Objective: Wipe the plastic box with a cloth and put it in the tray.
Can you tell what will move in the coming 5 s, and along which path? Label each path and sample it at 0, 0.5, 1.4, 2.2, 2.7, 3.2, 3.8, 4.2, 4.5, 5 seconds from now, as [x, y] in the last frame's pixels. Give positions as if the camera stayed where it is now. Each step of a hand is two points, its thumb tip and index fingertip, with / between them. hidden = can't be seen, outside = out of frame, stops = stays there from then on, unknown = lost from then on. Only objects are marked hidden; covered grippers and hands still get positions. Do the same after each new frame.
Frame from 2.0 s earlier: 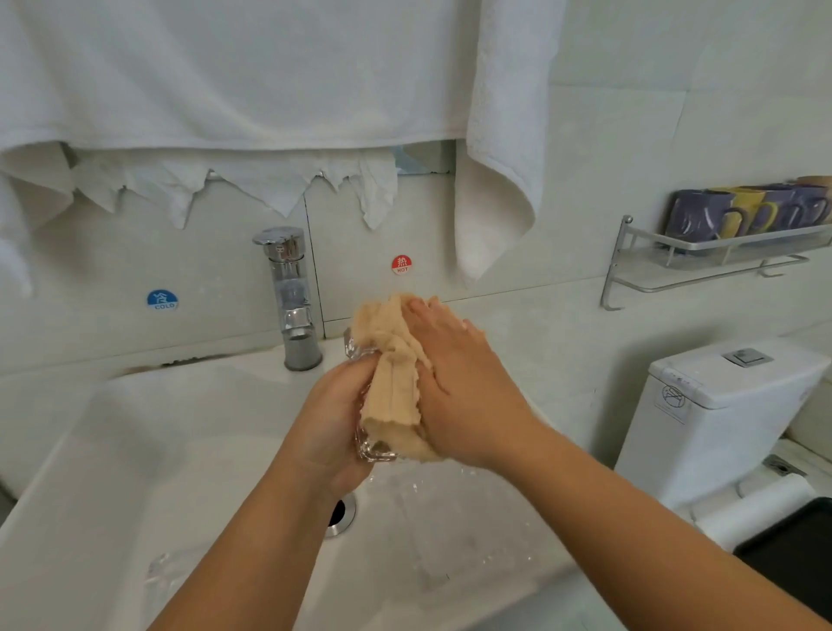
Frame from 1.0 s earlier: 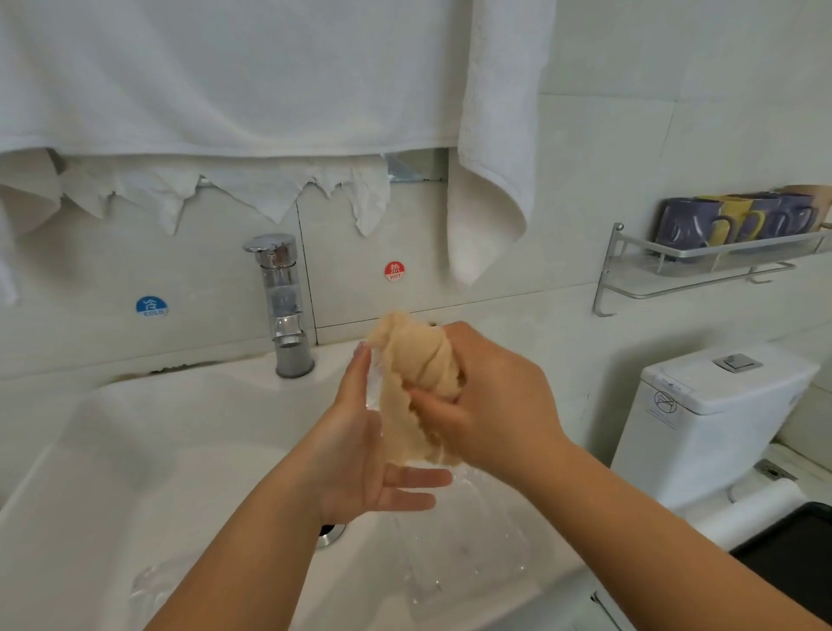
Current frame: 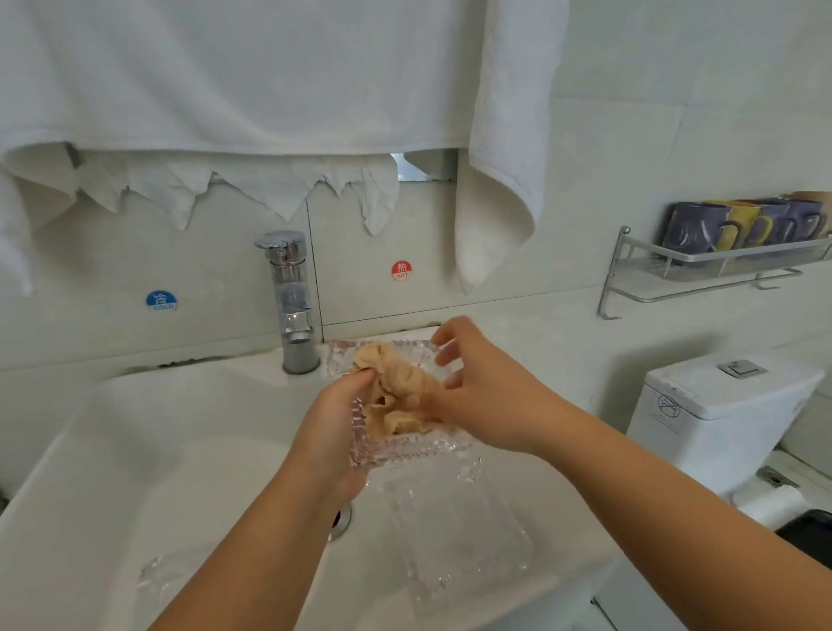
clear ribbed square plastic box: [403, 403] [413, 413] [385, 420] [385, 417] [401, 412] [420, 391] [758, 429] outside outside [802, 593]
tan wiping cloth: [395, 393] [412, 392] [486, 333] [497, 420] [490, 415] [484, 431] stops
left hand: [377, 371]/[418, 380] [391, 369]/[428, 377] [368, 383]/[363, 387] [372, 380]/[372, 381] [381, 382]/[380, 377] [398, 368]/[424, 366] [695, 415]/[691, 411] [797, 500]/[802, 504] [775, 536]/[778, 545] [750, 557]/[758, 560]
right hand: [404, 394]/[420, 358] [412, 428]/[415, 393] [486, 310]/[467, 296] [540, 385]/[563, 385] [495, 379]/[490, 407] [454, 375]/[448, 388] [809, 441]/[804, 454] outside outside outside

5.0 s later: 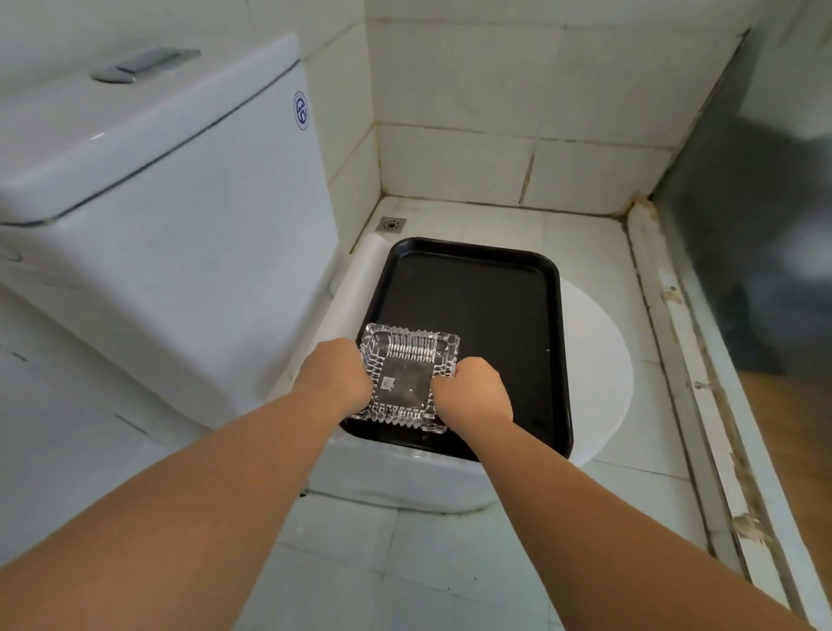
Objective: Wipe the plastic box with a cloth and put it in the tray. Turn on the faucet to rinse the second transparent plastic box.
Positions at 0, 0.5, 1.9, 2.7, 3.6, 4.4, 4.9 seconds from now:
left hand: [349, 377]/[352, 381] [332, 357]/[311, 369] unknown
right hand: [445, 384]/[459, 389] [460, 357]/[465, 369] unknown

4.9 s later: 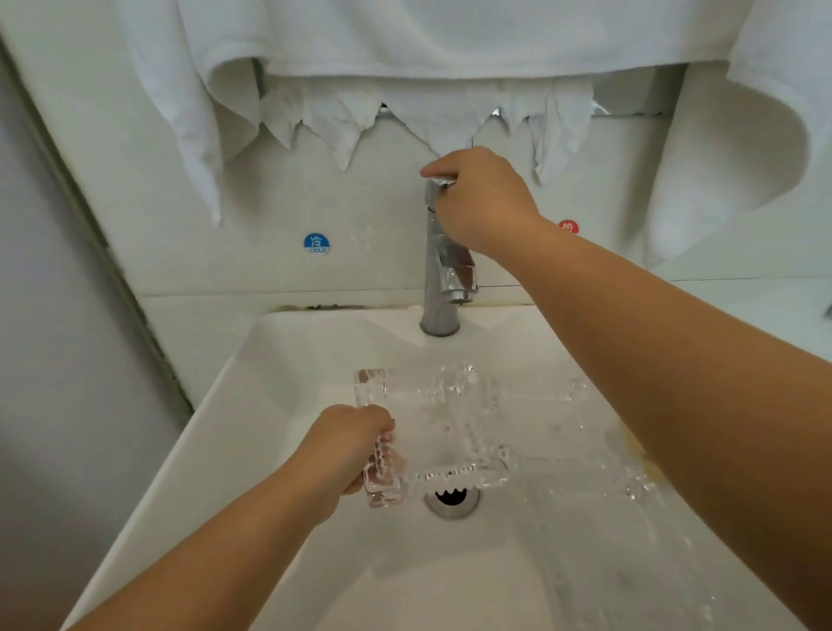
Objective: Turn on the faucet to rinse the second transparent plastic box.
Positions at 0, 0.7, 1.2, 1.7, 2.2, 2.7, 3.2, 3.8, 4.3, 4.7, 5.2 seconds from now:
clear ribbed square plastic box: [432, 432] [429, 433] [429, 418] [424, 415] [419, 412] [421, 410] [432, 423] [433, 429] [425, 414] [416, 397] [425, 399]
left hand: [388, 423]/[393, 433] [391, 426]/[398, 432] [384, 415]/[390, 425] [376, 401]/[383, 421] [369, 396]/[380, 416] [375, 405]/[385, 419] [405, 402]/[405, 421] [397, 417]/[410, 426] [394, 411]/[405, 406] [389, 398]/[398, 391] [395, 403]/[405, 406]
right hand: [450, 190]/[423, 182] [457, 184]/[439, 189] [447, 359]/[467, 364] [437, 395]/[439, 406] [425, 398]/[430, 405] [423, 397]/[434, 400] [443, 398]/[451, 412] [434, 405]/[441, 410] [433, 409]/[445, 412] [444, 384]/[448, 394] [461, 389]/[465, 380]

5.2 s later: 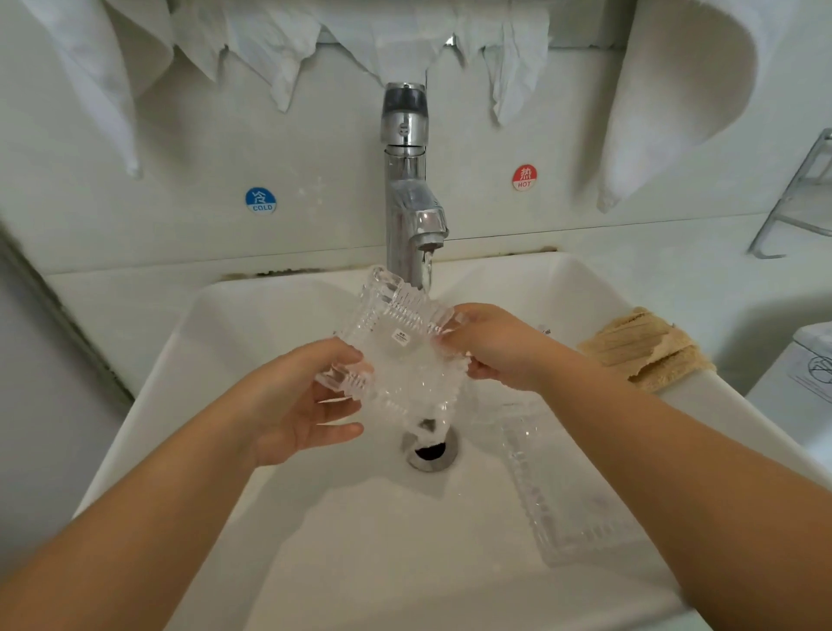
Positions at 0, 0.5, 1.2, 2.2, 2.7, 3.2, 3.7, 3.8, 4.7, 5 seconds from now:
clear ribbed square plastic box: [398, 355] [389, 351] [395, 350] [404, 359] [413, 396] [398, 375] [388, 359] [395, 359] [380, 345] [389, 347]
left hand: [367, 362]/[377, 366] [355, 341]/[364, 372] [369, 361]/[377, 376] [388, 369]/[392, 391] [367, 386]/[369, 390] [356, 369]/[364, 376] [353, 363]/[360, 368] [365, 365]/[367, 370] [340, 358]/[361, 357] [350, 357]/[367, 358]
right hand: [432, 344]/[435, 334] [413, 332]/[410, 353] [394, 343]/[396, 341] [414, 344]/[421, 347] [400, 350]/[417, 366] [391, 331]/[411, 339] [402, 325]/[425, 344] [418, 323]/[428, 358] [378, 345]/[396, 340] [418, 323]/[417, 353]

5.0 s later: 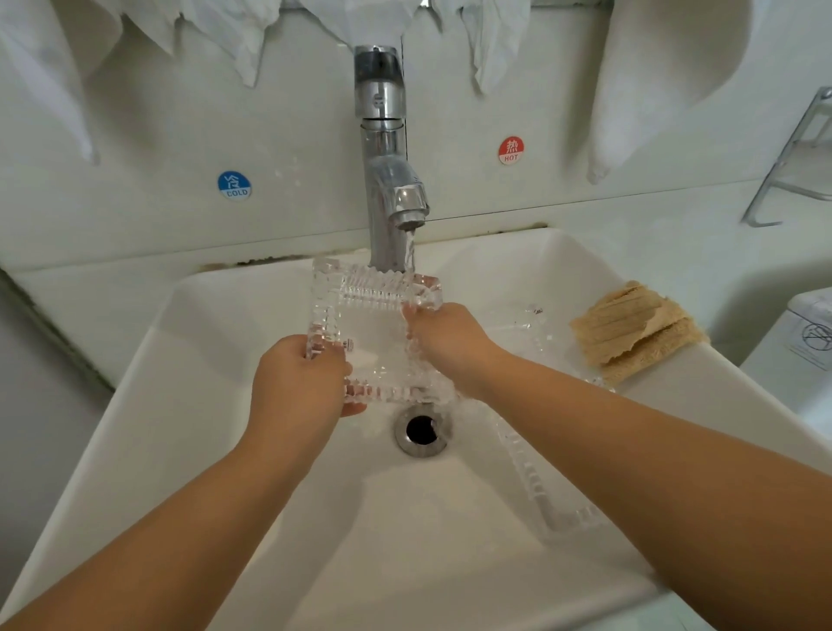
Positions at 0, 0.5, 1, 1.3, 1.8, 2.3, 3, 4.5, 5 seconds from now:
clear ribbed square plastic box: [376, 333] [381, 333] [351, 325] [343, 324] [356, 321] [359, 324] [346, 301] [346, 326] [348, 335]
left hand: [335, 344]/[352, 345] [339, 340]/[353, 341] [312, 340]/[328, 336] [304, 337]/[316, 334] [345, 354]/[338, 342] [349, 358]/[340, 345] [302, 347]/[316, 316] [306, 350]/[310, 351] [314, 357]/[314, 357]
right hand: [406, 307]/[405, 337] [403, 301]/[403, 329] [366, 341]/[380, 353] [380, 344]/[378, 351] [399, 328]/[405, 345] [399, 320]/[412, 346] [389, 327]/[389, 354] [382, 373]/[386, 365] [380, 398]/[376, 364]

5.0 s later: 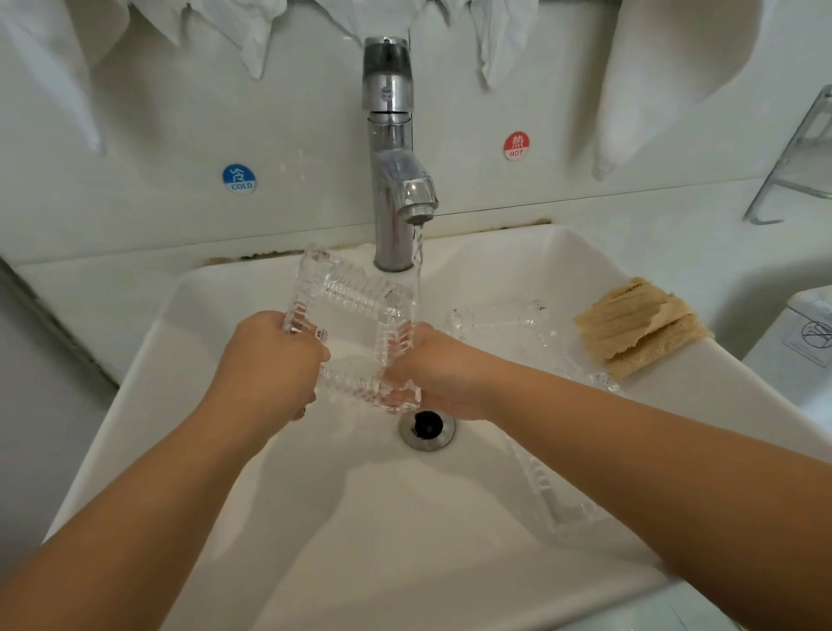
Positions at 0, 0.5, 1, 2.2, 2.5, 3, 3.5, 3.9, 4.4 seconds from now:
clear ribbed square plastic box: [354, 329] [366, 336] [374, 337] [345, 334] [351, 330] [360, 326] [371, 300] [355, 313] [352, 320]
left hand: [320, 351]/[320, 351] [332, 362]/[332, 358] [343, 364]/[344, 355] [319, 283]/[331, 293] [327, 282]/[335, 289] [330, 266]/[343, 295] [367, 214]/[363, 251] [333, 231]/[341, 268] [325, 243]/[332, 280]
right hand: [385, 392]/[381, 359] [403, 370]/[410, 371] [403, 326]/[414, 359] [390, 350]/[409, 363] [389, 331]/[427, 360] [395, 328]/[432, 359] [398, 329]/[421, 353] [395, 352]/[394, 357] [396, 350]/[396, 357]

